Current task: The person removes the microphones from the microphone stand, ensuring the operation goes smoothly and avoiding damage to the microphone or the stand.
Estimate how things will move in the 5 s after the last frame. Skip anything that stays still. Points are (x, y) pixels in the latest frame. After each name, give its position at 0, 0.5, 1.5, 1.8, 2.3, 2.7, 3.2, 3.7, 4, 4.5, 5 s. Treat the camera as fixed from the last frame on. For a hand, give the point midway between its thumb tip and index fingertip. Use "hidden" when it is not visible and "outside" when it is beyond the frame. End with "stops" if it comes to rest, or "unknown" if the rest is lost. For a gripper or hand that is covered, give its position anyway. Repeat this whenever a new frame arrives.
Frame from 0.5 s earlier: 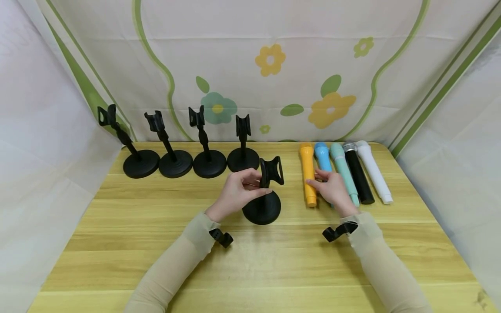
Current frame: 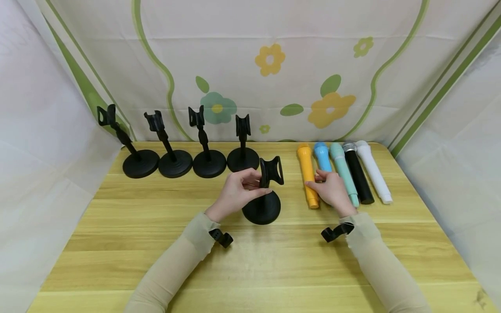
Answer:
right hand: (314, 176) (314, 174) (273, 166) (269, 167) (269, 167) (269, 167) (269, 167) (269, 170) (268, 171) (268, 174) (267, 176)

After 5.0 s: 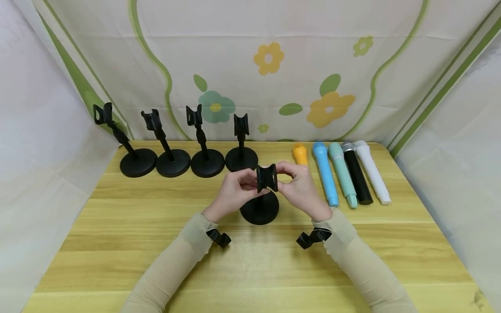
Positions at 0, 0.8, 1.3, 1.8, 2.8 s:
black microphone stand: (262, 194) (263, 194) (263, 193) (280, 160) hidden
left hand: (264, 188) (265, 192) (266, 193) (281, 161) unknown
right hand: (265, 177) (266, 179) (265, 181) (282, 148) unknown

